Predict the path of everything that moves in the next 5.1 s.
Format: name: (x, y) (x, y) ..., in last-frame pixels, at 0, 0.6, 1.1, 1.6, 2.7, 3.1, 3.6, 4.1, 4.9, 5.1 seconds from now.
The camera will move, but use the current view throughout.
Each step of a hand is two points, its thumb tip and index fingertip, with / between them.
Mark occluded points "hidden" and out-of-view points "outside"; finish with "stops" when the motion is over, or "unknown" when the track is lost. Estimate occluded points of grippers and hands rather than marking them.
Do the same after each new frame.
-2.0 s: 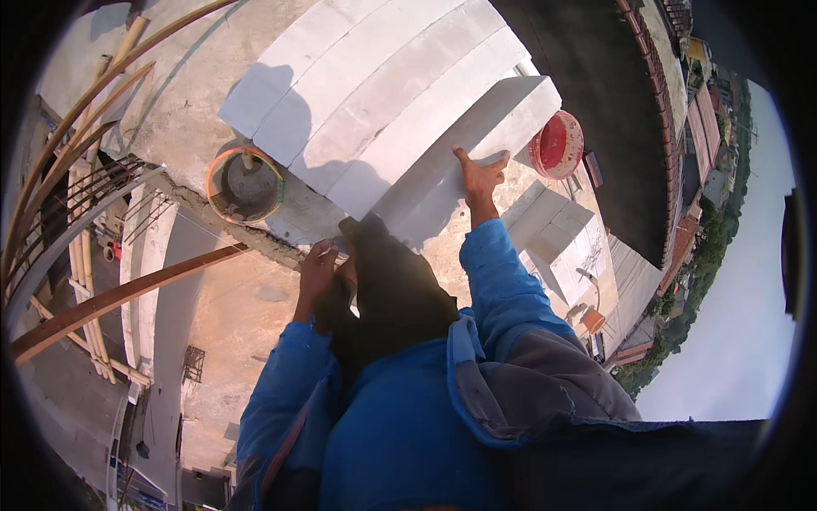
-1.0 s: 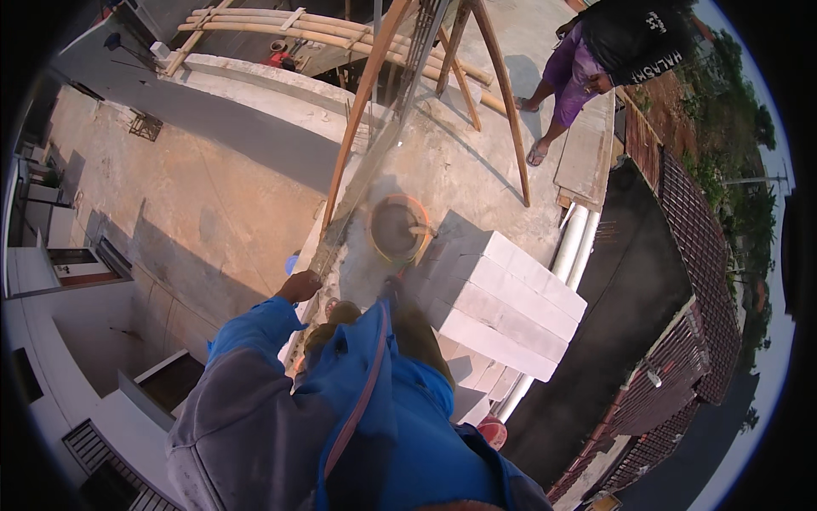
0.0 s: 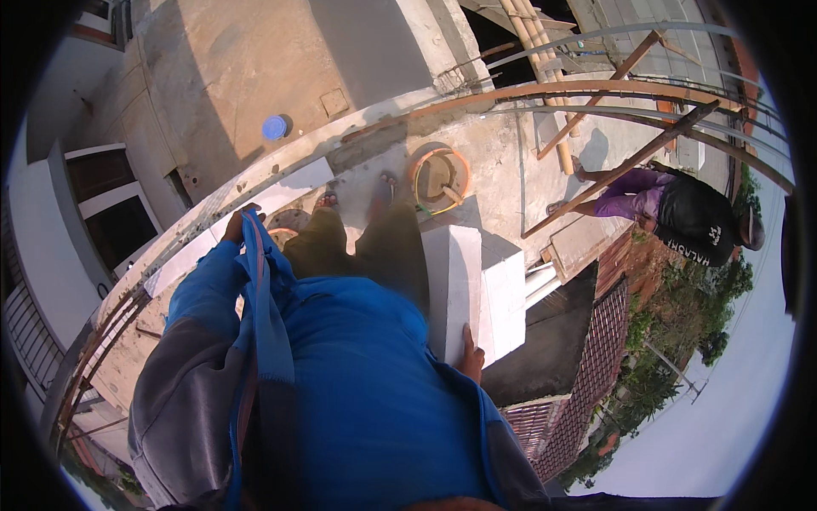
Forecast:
white concrete block: (453, 291) (448, 191) (420, 156) (407, 151) (391, 154) (383, 150) (379, 149) (381, 148) (374, 152) (369, 157)
left hand: (263, 216)/(259, 210) (316, 175)/(319, 201) (361, 166)/(361, 175) (363, 162)/(350, 169) (348, 161)/(344, 178) (343, 152)/(337, 179) (339, 156)/(323, 187) (336, 157)/(318, 191) (342, 182)/(330, 155) (339, 183)/(330, 155)
right hand: (438, 357)/(470, 325) (477, 205)/(452, 183) (443, 154)/(422, 154) (443, 146)/(420, 148) (427, 146)/(404, 148) (418, 144)/(394, 142) (412, 138)/(388, 140) (408, 140)/(385, 140) (408, 148)/(387, 131) (405, 151)/(388, 130)

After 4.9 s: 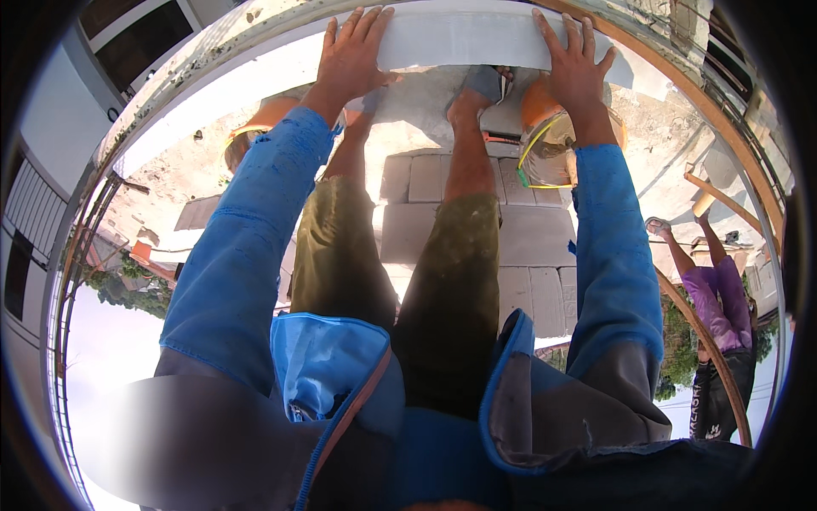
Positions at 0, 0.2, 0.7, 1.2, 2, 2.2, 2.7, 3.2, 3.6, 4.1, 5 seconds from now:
white concrete block: (483, 38) (468, 43) (463, 44) (645, 101) stops
hammer with orange and black handle: (503, 137) (503, 137) (503, 137) (495, 148) (482, 166) (489, 197) (627, 156) (620, 106) (649, 168) (643, 134) (624, 116)
left hand: (394, 70)/(382, 12) (388, 68)/(382, 10) (383, 67)/(381, 6) (524, 54)/outside (551, 55)/outside (538, 57)/(576, 3) (526, 52)/(576, 10) (522, 54)/(579, 16) (519, 52)/(576, 15) stops
right hand: (554, 64)/(530, 14) (547, 68)/(534, 13) (476, 102)/(492, 84) (484, 128)/(498, 128) (460, 160)/(455, 160) (458, 201)/(451, 199) (624, 164)/(619, 151) (634, 110)/(626, 102) (669, 181)/(669, 172) (656, 155)/(653, 144) (641, 128)/(639, 125)

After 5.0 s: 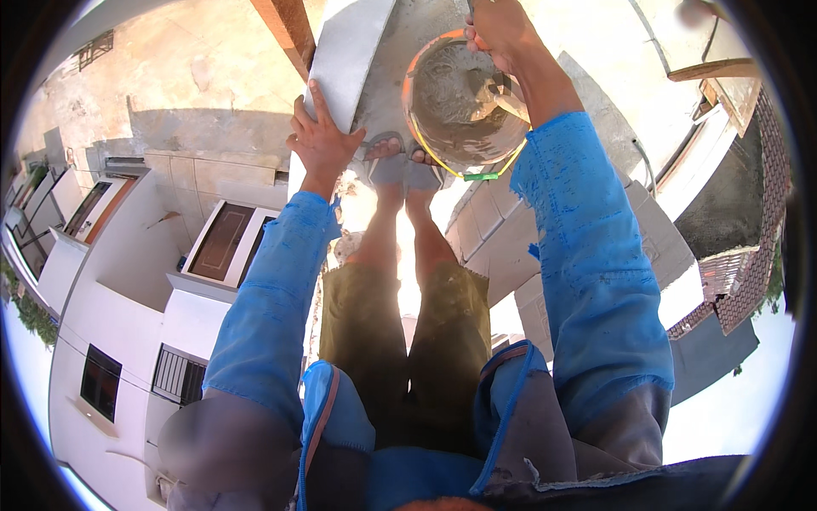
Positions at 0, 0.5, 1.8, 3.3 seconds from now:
hammer with orange and black handle: (468, 13) (447, 36) (495, 48) (367, 239)
left hand: (357, 130)/(310, 83) (348, 150)/(309, 107) (336, 209)/(286, 173) (331, 214)/(282, 193)
right hand: (469, 2)/(470, 1) (433, 33)/(431, 27) (468, 98)/(493, 73) (361, 246)/(373, 231)

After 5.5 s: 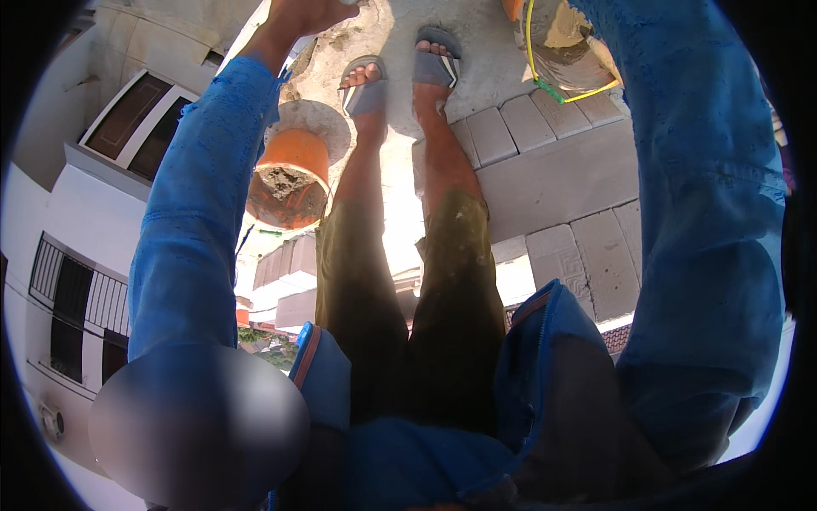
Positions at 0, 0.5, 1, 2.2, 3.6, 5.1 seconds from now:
left hand: (348, 19)/outside outside outside outside outside outside
right hand: outside (504, 6)/(514, 2) (598, 2)/(601, 6) outside outside outside

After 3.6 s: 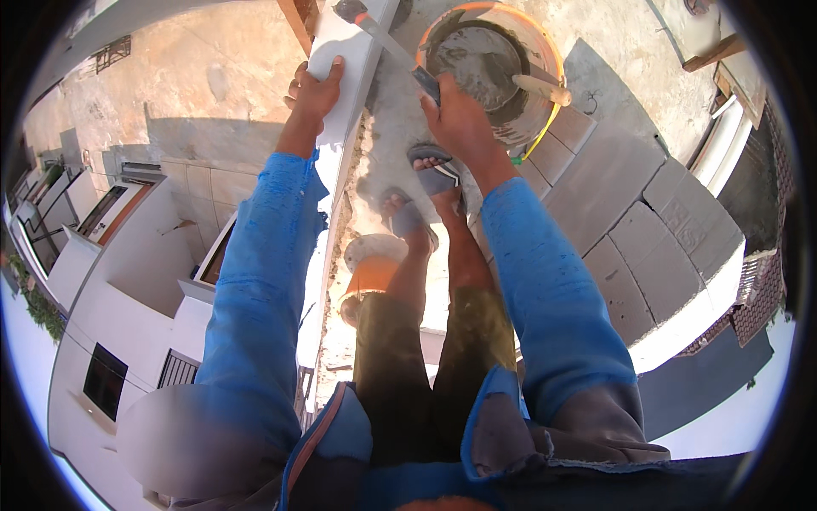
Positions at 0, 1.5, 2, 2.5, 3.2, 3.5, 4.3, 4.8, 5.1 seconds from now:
hammer with orange and black handle: (402, 57) (406, 48) (413, 123) (367, 179) (359, 193) (358, 189) (361, 199) (388, 214) (432, 238)
left hand: (337, 61)/(298, 68) (339, 64)/(297, 72) (324, 146)/(300, 128) (308, 205)/(298, 188) (307, 201)/(297, 184) (307, 200)/(297, 181) (307, 200)/(299, 185) (308, 204)/(289, 189) (327, 223)/(300, 208)
right hand: (418, 100)/(435, 91) (420, 86)/(438, 78) (409, 130)/(425, 121) (396, 202)/(405, 185) (392, 206)/(398, 189) (389, 207)/(397, 192) (391, 216)/(400, 199) (401, 246)/(406, 244) (420, 261)/(421, 266)

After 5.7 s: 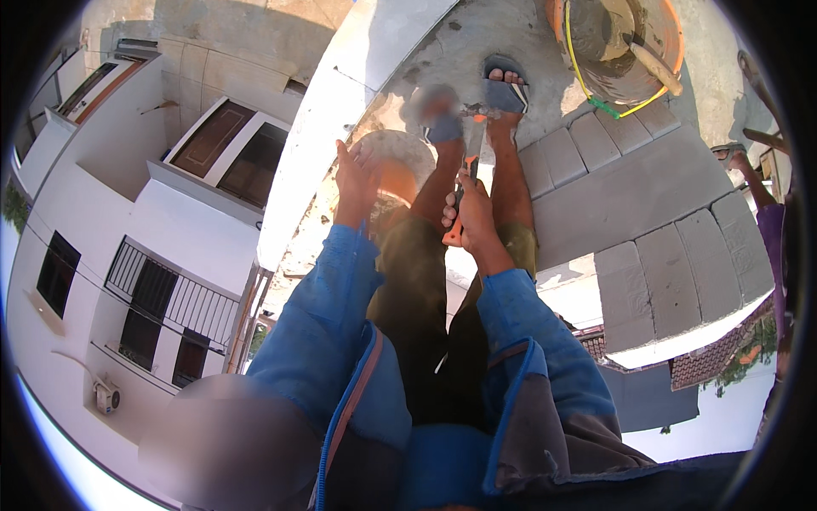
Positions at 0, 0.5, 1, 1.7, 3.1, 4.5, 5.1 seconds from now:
hammer with orange and black handle: (468, 164) (478, 158) (555, 112) outside hidden (624, 144) (645, 334)
left hand: (339, 142)/(359, 143) (351, 154)/(357, 155) outside outside outside (362, 226)/(356, 204) (336, 317)/(334, 303)
right hand: (462, 170)/(458, 182) (467, 173)/(469, 182) (547, 155)/(544, 150) outside unknown

